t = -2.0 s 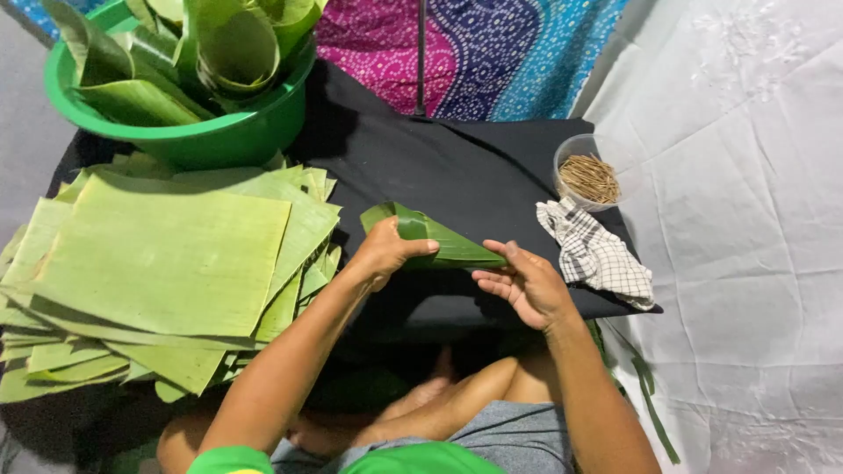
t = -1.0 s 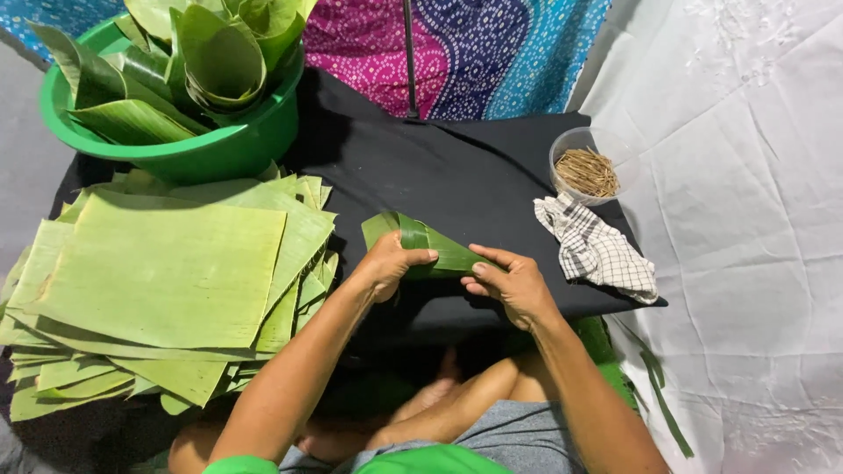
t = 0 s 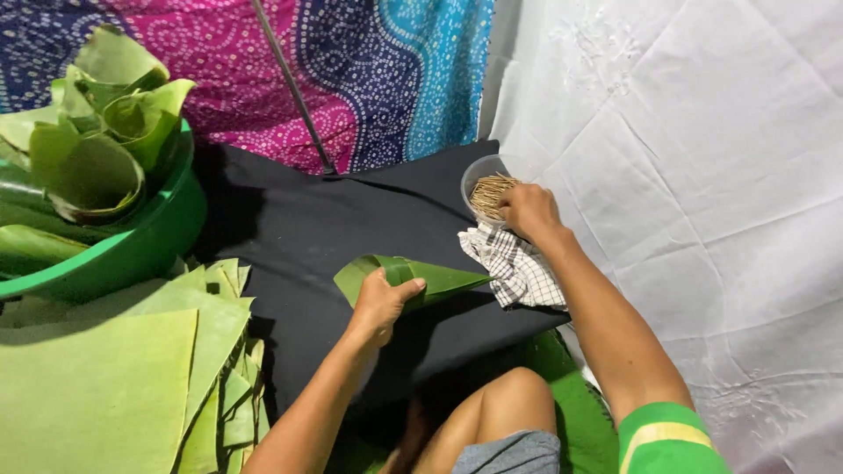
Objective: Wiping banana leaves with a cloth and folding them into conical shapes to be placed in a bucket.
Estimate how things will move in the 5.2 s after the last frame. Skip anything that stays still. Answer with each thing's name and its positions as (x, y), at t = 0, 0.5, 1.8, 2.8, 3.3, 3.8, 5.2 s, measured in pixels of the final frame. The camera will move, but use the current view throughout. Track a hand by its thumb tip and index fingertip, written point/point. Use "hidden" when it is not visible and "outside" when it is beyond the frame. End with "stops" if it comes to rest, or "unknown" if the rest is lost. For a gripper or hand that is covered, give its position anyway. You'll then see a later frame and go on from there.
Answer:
rolled banana leaf cone: (406, 280) (435, 272) (429, 276) (377, 270) (350, 292) (336, 304) (342, 311)
wooden toothpick: hidden hidden hidden (420, 273) (399, 294) (375, 307) (373, 321)
left hand: (423, 284)/(413, 272) (451, 280)/(441, 267) (440, 284)/(432, 273) (399, 274)/(390, 265) (384, 297)/(378, 291) (363, 310)/(355, 301) (358, 317)/(347, 308)
right hand: (504, 212)/(499, 209) (492, 221)/(490, 216) (498, 195)/(492, 191) (429, 284)/(426, 279) (405, 308)/(403, 302) (379, 313)/(376, 307) (374, 328)/(387, 312)

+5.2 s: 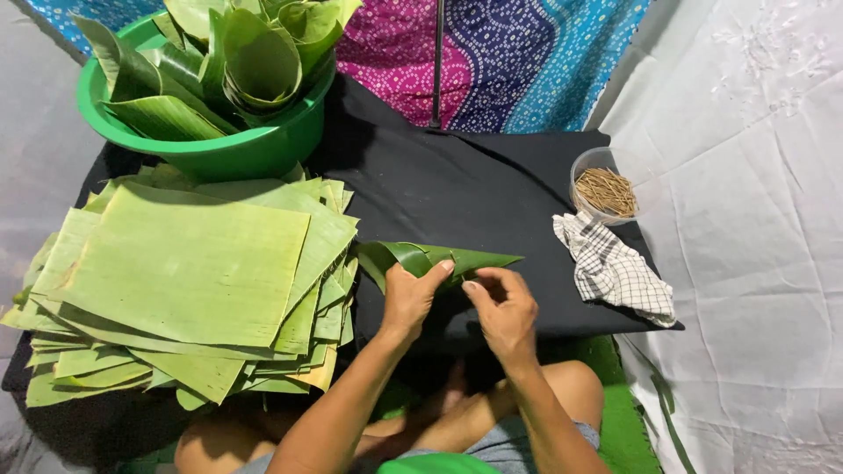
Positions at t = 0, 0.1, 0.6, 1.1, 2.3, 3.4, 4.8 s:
rolled banana leaf cone: (432, 262) (429, 259) (464, 242) (462, 259) (481, 340) (473, 284) (451, 263)
left hand: (447, 272)/(436, 261) (445, 274)/(437, 262) (394, 223)/(376, 211) (473, 323)/(468, 300) (458, 317)/(475, 290) (449, 328)/(451, 264) (441, 280)/(428, 247)
right hand: (464, 285)/(479, 274) (475, 279)/(496, 258) (490, 295)/(489, 271) (478, 324)/(473, 300) (484, 331)/(486, 290) (489, 314)/(483, 284) (467, 293)/(473, 274)

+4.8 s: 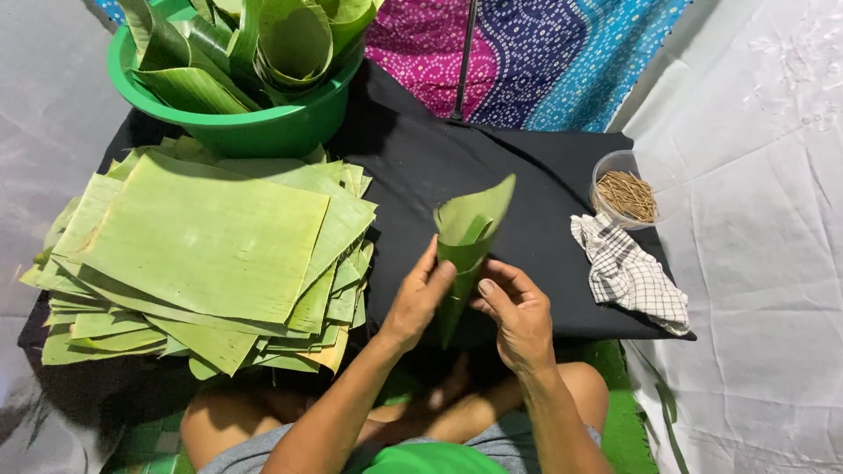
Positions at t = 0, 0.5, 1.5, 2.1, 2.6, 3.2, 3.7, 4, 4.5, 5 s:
rolled banana leaf cone: (465, 250) (469, 251) (433, 255) (264, 73) (187, 26) (226, 59) (231, 63) (212, 66) stops
left hand: (455, 265)/(442, 233) (437, 253)/(464, 242) (439, 296)/(410, 231) (297, 142)/(244, 44) (224, 82)/outside (264, 105)/(242, 66) (277, 97)/(253, 105) (276, 100)/(245, 81) (253, 112)/(208, 83) (145, 210)/(133, 185)
right hand: (479, 281)/(486, 263) (472, 286)/(489, 255) (468, 285)/(466, 248) (321, 121)/(331, 67) (244, 73)/(246, 39) (279, 107)/(279, 63) (295, 133)/(297, 95) (321, 180)/(322, 150) (337, 205)/(342, 179) (334, 215)/(340, 190)

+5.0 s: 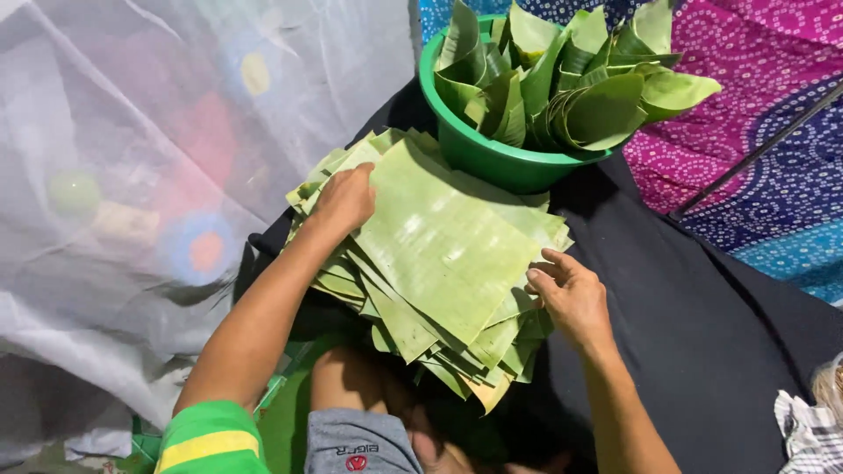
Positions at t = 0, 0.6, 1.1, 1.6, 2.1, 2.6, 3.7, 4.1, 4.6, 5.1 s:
rectangular banana leaf sheet: (441, 240) (435, 241) (448, 263) (645, 376) (686, 419) (686, 420) (669, 409) (692, 422) (662, 406) (677, 418)
white checked cloth: (810, 437) (810, 437) (810, 437) (810, 437) (810, 437) outside (747, 435) (588, 335) (734, 418) (680, 415)
left hand: (369, 189)/(370, 166) (354, 205)/(341, 176) (360, 220)/(354, 202) (524, 337)/(523, 294) (547, 365)/(561, 341) (548, 374)/(553, 351) (552, 369)/(555, 344) (551, 371)/(554, 348) (548, 367)/(551, 342) (557, 388)/(569, 360)
right hand: (526, 276)/(539, 254) (515, 272)/(540, 253) (539, 286)/(552, 266) (733, 429)/(752, 414) (780, 472)/(801, 461) outside (730, 418)/(745, 398) (559, 326)/(572, 306) (724, 392)/(731, 377) (658, 393)/(656, 369)

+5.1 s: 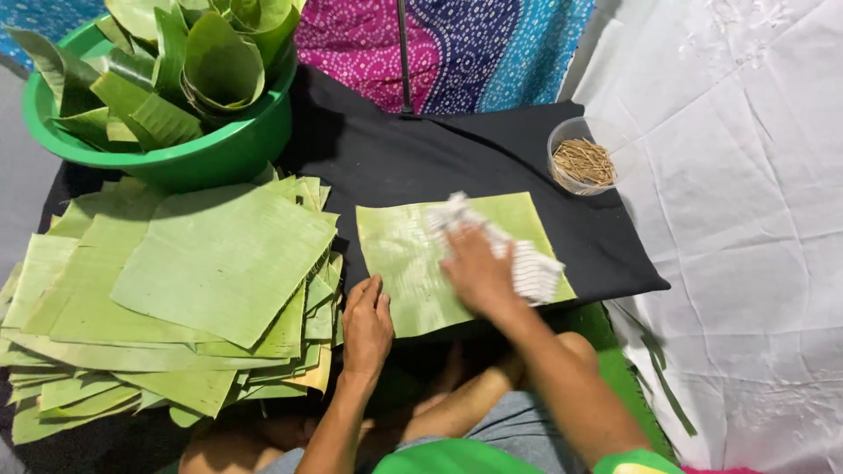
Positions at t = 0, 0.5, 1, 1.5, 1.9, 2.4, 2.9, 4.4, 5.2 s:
rectangular banana leaf sheet: (458, 262) (459, 266) (469, 267) (450, 264) (456, 254) (451, 266) (452, 265) (497, 206) (461, 249)
white checked cloth: (498, 250) (551, 232) (633, 236) (600, 250) (403, 286) (493, 240) (462, 216) hidden (580, 246)
left hand: (400, 303)/(395, 275) (405, 325)/(416, 287) (409, 312)/(428, 290) (370, 224)/(369, 222) (354, 230)/(363, 228) (365, 235)/(361, 235) (374, 244)/(373, 238) (425, 253)/(389, 208) (442, 295)/(461, 269)
right hand: (467, 249)/(456, 233) (533, 236)/(530, 214) (651, 224)/(667, 198) (611, 239)/(626, 210) (372, 325)/(372, 284) (459, 255)/(475, 229) (429, 230)/(438, 203) (578, 224)/(587, 204) (527, 289)/(514, 276)

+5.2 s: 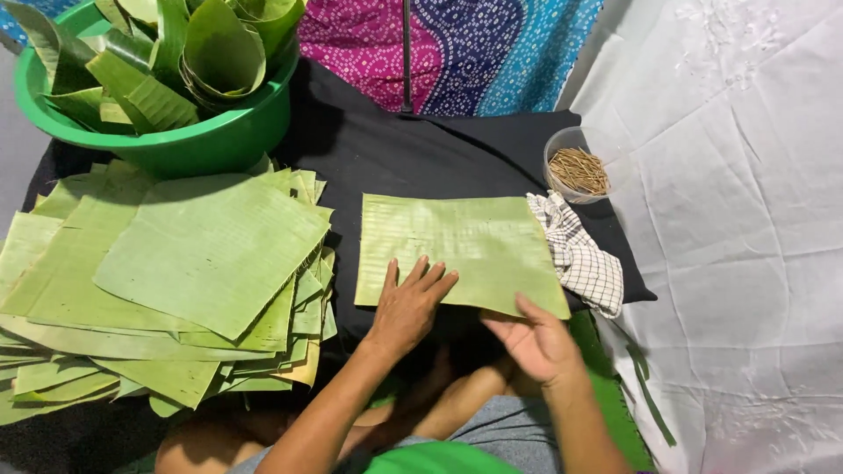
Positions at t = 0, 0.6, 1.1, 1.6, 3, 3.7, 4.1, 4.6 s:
rectangular banana leaf sheet: (458, 252) (449, 267) (446, 265) (440, 270) (440, 271) (443, 278) (453, 263) (452, 273)
left hand: (437, 296)/(457, 272) (454, 326)/(450, 284) (438, 267)/(435, 252) (422, 239)/(434, 193) (428, 239)/(432, 234) (400, 256)/(430, 231) (401, 248)/(424, 223) (399, 266)/(412, 243)
right hand: (522, 295)/(510, 281) (526, 283)/(522, 263) (516, 274)/(512, 240) (499, 293)/(477, 271) (474, 291)/(478, 269) (499, 297)/(475, 279) (496, 274)/(504, 263) (487, 299)/(483, 283)

